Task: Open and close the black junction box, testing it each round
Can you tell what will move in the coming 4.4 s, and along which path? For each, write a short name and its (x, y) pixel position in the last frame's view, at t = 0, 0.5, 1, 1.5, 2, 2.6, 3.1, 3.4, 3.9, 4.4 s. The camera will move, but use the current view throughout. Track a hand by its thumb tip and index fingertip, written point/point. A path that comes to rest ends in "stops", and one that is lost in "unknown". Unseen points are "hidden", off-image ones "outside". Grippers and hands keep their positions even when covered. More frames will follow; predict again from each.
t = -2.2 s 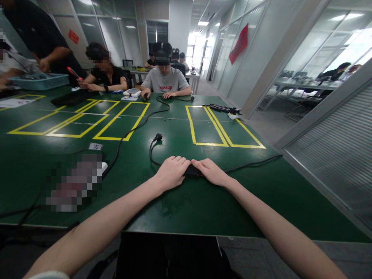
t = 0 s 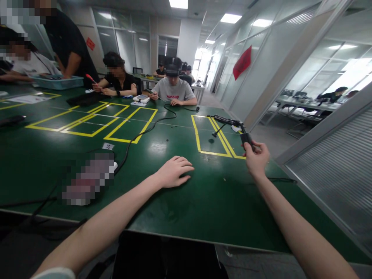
black junction box lid: (247, 139) (251, 156) (251, 155) (251, 154) (251, 156) (253, 153) (245, 154) (200, 163) (197, 170) (195, 162)
black junction box base: (245, 142) (250, 158) (248, 158) (247, 159) (247, 160) (245, 157) (237, 157) (203, 180) (197, 183) (197, 183)
circuit board with black power cord: hidden hidden hidden (246, 154) (248, 156) (250, 153) (246, 158) (202, 173) (194, 183) (190, 181)
left hand: (189, 177)/(194, 172) (189, 178)/(191, 175) (189, 179)/(191, 177) (189, 179)/(191, 178) (189, 179)/(191, 179) (189, 179)/(191, 179) (189, 179)/(191, 180) (192, 183)/(195, 172) (191, 192)/(192, 179) (189, 189)/(192, 174)
right hand: (242, 143)/(248, 145) (242, 155)/(247, 154) unknown

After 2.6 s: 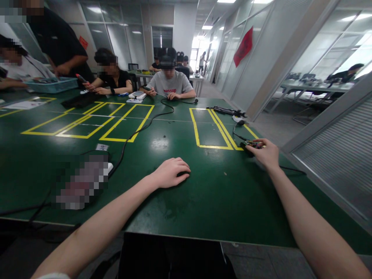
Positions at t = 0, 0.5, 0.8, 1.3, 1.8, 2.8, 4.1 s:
black junction box lid: (256, 144) (247, 146) (198, 159) (194, 166) (191, 158) stops
black junction box base: (247, 149) (239, 149) (200, 176) (193, 181) (193, 181) (193, 181) (190, 179)
circuit board with black power cord: (253, 144) (249, 149) (202, 168) (194, 178) (190, 176) (189, 172) (189, 179)
left hand: (189, 175)/(190, 175) (188, 176)/(190, 176) (192, 179)/(195, 168) (191, 188)/(192, 175) (189, 185)/(192, 170) (177, 170)/(177, 173) (179, 176)/(178, 181)
right hand: (248, 145)/(252, 142) (238, 151)/(241, 148) (202, 174)/(198, 166) (202, 179)/(203, 174) (197, 174)/(201, 178) (199, 172)/(201, 177) (201, 180)/(197, 181)

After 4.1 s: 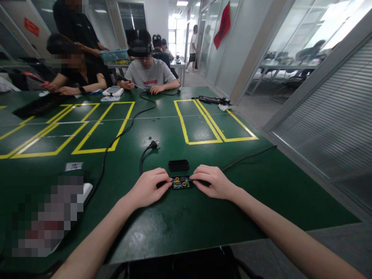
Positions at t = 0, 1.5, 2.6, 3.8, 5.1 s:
black junction box lid: (178, 165) (179, 167) (181, 170) (180, 181) (183, 179)
left hand: (171, 182)/(170, 187) (167, 168)/(168, 167) (168, 170)/(166, 171) (186, 192)/(170, 183) (186, 184)/(176, 179)
right hand: (194, 182)/(189, 183) (188, 166)/(187, 165) (188, 167)/(188, 169) (185, 185)/(184, 179) (187, 181)/(182, 176)

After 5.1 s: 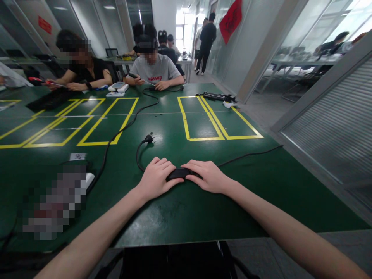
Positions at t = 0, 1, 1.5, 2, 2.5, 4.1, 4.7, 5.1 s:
black junction box lid: (180, 172) (181, 174) (180, 170) (187, 178) (237, 115) (247, 134) stops
black junction box base: (179, 177) (181, 178) (180, 175) (186, 184) (234, 118) (241, 139) stops
left hand: (184, 179)/(175, 174) (178, 176)/(183, 163) (182, 176)/(179, 166) (187, 185)/(186, 171) (182, 179)/(184, 178) (180, 178)/(180, 179) stops
right hand: (185, 176)/(181, 171) (183, 180)/(182, 173) (185, 176)/(182, 170) (188, 183)/(191, 177) (237, 114)/(242, 121) (244, 131)/(248, 130) (236, 135)/(240, 133) (236, 136)/(242, 136)

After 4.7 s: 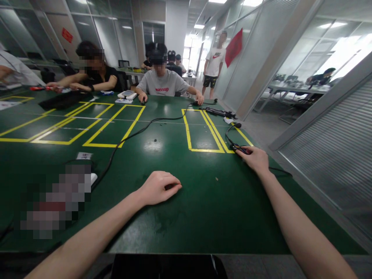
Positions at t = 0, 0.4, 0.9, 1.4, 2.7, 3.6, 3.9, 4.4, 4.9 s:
black junction box lid: (246, 149) (245, 148) (245, 147) (244, 146) (179, 170) (176, 167) stops
black junction box base: (241, 153) (240, 152) (240, 152) (234, 150) (179, 197) stops
circuit board with black power cord: (241, 149) (242, 149) (242, 149) (245, 150) (179, 187) (176, 182) (176, 181) (177, 178) (176, 177)
left hand: (181, 186)/(180, 189) (180, 186)/(180, 189) (181, 186)/(180, 189) (180, 187)/(180, 189) (180, 199)/(182, 173) (167, 180)/(168, 181) (168, 179)/(173, 180) (168, 176)/(172, 179) (167, 177)/(177, 177)
right hand: (236, 150)/(240, 148) (236, 151)/(241, 151) (236, 150)/(240, 150) (238, 150)/(243, 150) (187, 185)/(186, 185) (181, 187)/(185, 183) (182, 186)/(183, 183) (181, 182)/(185, 184) (184, 180)/(185, 185)

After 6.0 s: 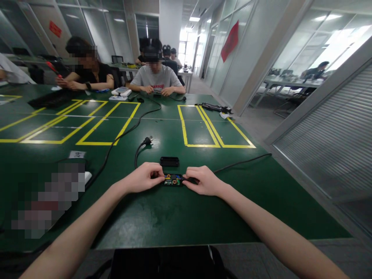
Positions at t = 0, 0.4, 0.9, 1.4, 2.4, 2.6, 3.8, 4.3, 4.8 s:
black junction box lid: (170, 161) (170, 161) (170, 161) (170, 161) (174, 166) (174, 168) (173, 173) (174, 174) (175, 176)
left hand: (165, 178)/(161, 183) (164, 175)/(161, 181) (160, 175)/(163, 175) (161, 172)/(161, 177) (163, 165)/(163, 164) (163, 166)/(162, 166) (159, 171)/(161, 172) (169, 171)/(167, 169) (173, 178)/(162, 175)
right hand: (183, 182)/(187, 184) (180, 183)/(184, 180) (183, 174)/(181, 174) (182, 174)/(181, 175) (182, 167)/(182, 166) (182, 167)/(183, 168) (182, 177)/(184, 174) (182, 177)/(184, 174) (181, 181)/(179, 173)

